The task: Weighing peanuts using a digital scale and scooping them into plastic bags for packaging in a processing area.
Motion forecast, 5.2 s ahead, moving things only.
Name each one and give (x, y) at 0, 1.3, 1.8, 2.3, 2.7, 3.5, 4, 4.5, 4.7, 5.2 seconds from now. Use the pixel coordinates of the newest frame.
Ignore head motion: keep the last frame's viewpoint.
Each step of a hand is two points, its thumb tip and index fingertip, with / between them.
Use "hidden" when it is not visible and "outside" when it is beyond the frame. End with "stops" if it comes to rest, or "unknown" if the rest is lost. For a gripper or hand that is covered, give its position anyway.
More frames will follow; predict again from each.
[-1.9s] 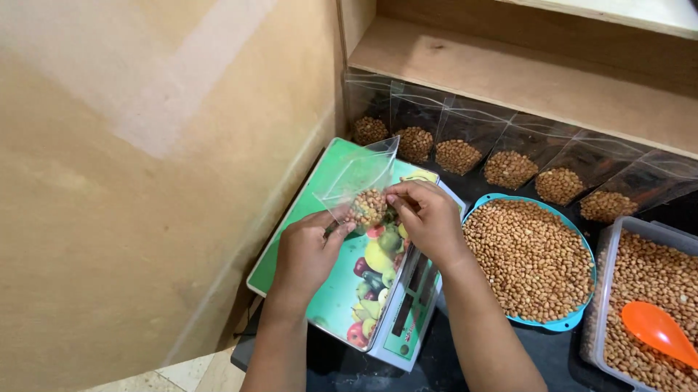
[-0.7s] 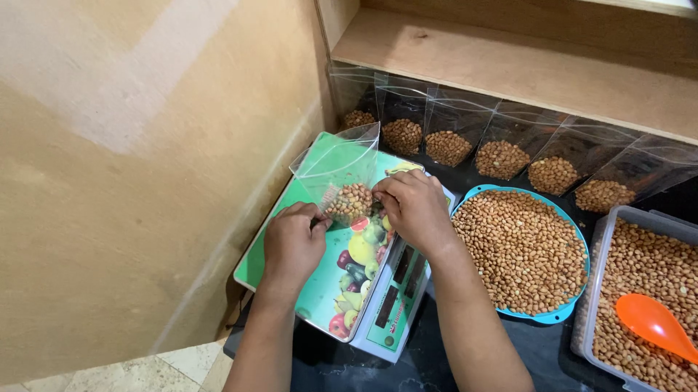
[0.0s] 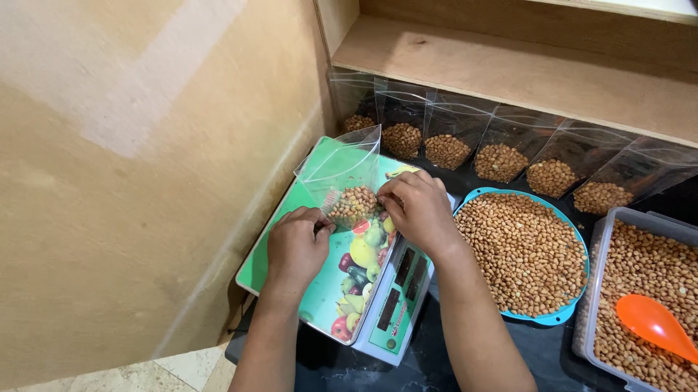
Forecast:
clear zip bag of peanuts: (347, 186) (345, 189) (344, 187) (344, 188) (343, 189) (339, 189) (335, 200) stops
left hand: (328, 228)/(324, 227) (351, 234)/(334, 201) (349, 233)/(334, 202) (348, 232)/(334, 203) (349, 232)/(333, 202) (350, 235)/(331, 201) (333, 252)/(274, 213) outside/(628, 315) outside (618, 388)/(628, 324)
right hand: (384, 202)/(383, 197) (365, 233)/(366, 176) (361, 231)/(364, 179) (361, 231)/(363, 182) (362, 234)/(365, 177) (366, 237)/(364, 178) (598, 224)/(644, 183) outside outside (647, 370)/outside

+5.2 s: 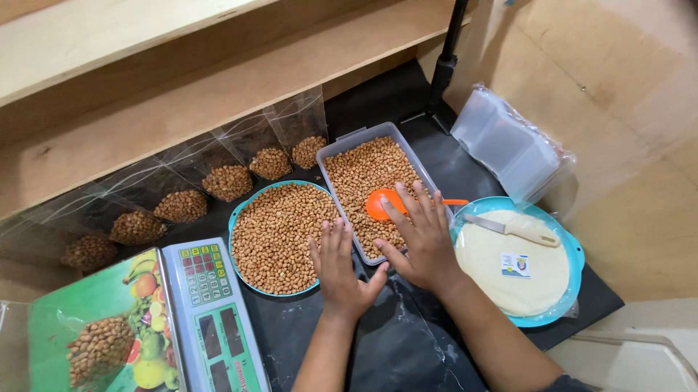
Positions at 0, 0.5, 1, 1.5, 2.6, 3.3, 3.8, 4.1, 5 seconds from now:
left hand: (384, 263)/(347, 226) (381, 260)/(343, 224) (378, 256)/(343, 225) (378, 253)/(344, 223) (376, 251)/(344, 224) (396, 273)/(351, 225) (395, 270)/(350, 225) (394, 265)/(350, 223) (381, 261)/(356, 229)
right hand: (378, 242)/(387, 201) (385, 240)/(394, 200) (381, 241)/(390, 204) (380, 242)/(388, 207) (381, 243)/(385, 216) (379, 241)/(384, 213) (385, 244)/(385, 219) (387, 241)/(385, 222) (391, 237)/(390, 223)

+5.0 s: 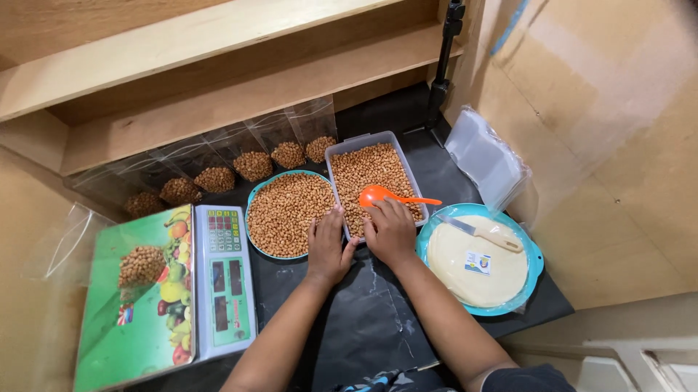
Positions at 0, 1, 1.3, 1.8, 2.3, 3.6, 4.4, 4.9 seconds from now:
left hand: (357, 240)/(340, 209) (361, 240)/(344, 208) (360, 241)/(344, 209) (360, 240)/(344, 208) (360, 242)/(344, 210) (378, 253)/(361, 209) (410, 252)/(397, 201) (407, 256)/(393, 206)
right hand: (367, 219)/(367, 207) (366, 215)/(363, 207) (365, 216)/(363, 209) (364, 216)/(363, 210) (364, 217)/(361, 210) (444, 213)/(458, 181) (491, 210)/(519, 173) (476, 215)/(494, 179)

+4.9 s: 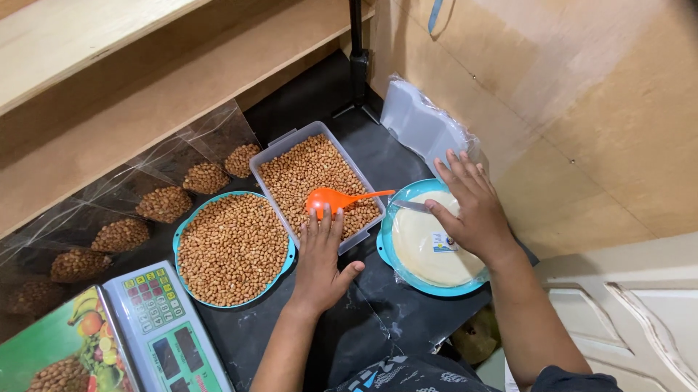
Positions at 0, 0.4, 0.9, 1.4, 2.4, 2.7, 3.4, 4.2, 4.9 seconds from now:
clear zip bag of peanuts: (44, 379) (44, 379) (44, 379) (44, 379) (44, 379) (44, 379) (44, 379) outside (19, 384)
left hand: (367, 264)/(338, 211) (367, 257)/(342, 218) (351, 251)/(343, 225) (352, 249)/(344, 224) (358, 259)/(344, 225) (307, 298)/(270, 251) outside outside outside
right hand: (428, 203)/(437, 160) (428, 207)/(427, 177) (368, 245)/(358, 223) (365, 242)/(357, 229) (366, 254)/(356, 231) (354, 258)/(341, 222) (75, 391)/(25, 347) (9, 375)/(10, 372) (45, 360)/(21, 348)

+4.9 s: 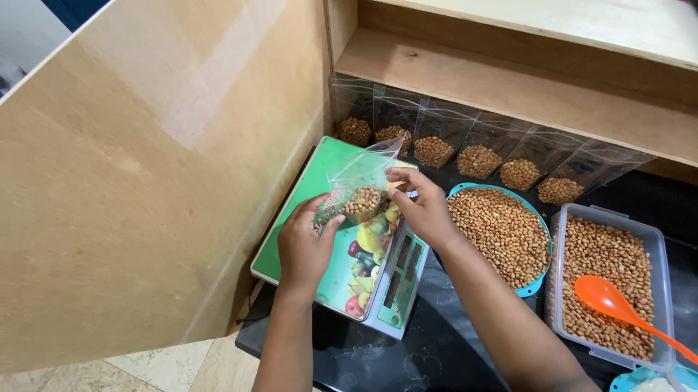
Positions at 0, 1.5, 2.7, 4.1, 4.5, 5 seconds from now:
clear zip bag of peanuts: (363, 187) (354, 189) (361, 187) (358, 188) (407, 215) (584, 300)
left hand: (342, 218)/(327, 195) (365, 223)/(346, 194) (366, 223)/(337, 192) (364, 223)/(347, 196) (404, 237)/(403, 226) (585, 313)/(589, 290)
right hand: (389, 191)/(387, 173) (365, 221)/(361, 173) (372, 219)/(364, 174) (370, 218)/(363, 187) (410, 237)/(411, 203) (555, 338)/(620, 294)

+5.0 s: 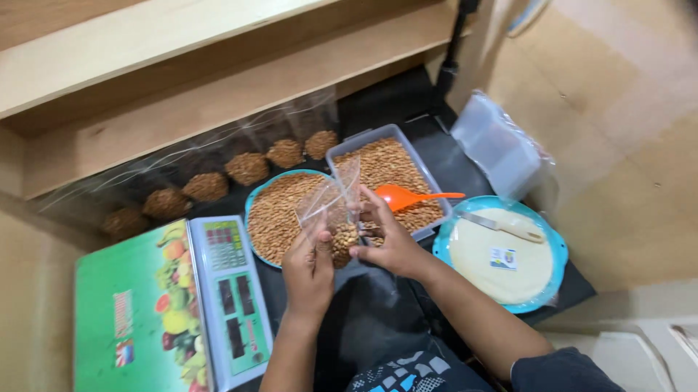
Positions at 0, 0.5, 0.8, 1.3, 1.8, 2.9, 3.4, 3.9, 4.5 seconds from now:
clear zip bag of peanuts: (336, 218) (397, 212) (377, 254) (364, 235) (396, 199) (325, 167) (334, 164) (325, 166) (326, 172)
orange plastic scoop: (402, 197) (402, 197) (402, 197) (402, 197) (402, 197) (398, 195) (398, 198) (398, 189) (420, 151)
left hand: (326, 233)/(326, 211) (398, 234)/(395, 211) (388, 294)/(343, 202) (371, 277)/(327, 174) (400, 219)/(355, 144) (354, 182)/(310, 137) (364, 181)/(323, 137) (354, 182)/(313, 139) (350, 186)/(315, 143)
right hand: (352, 253)/(362, 188) (383, 259)/(414, 185) (389, 302)/(374, 217) (389, 283)/(354, 208) (419, 244)/(390, 176) (413, 185)/(410, 158) (423, 199)/(414, 186) (421, 191)/(417, 182) (439, 163)/(436, 148)

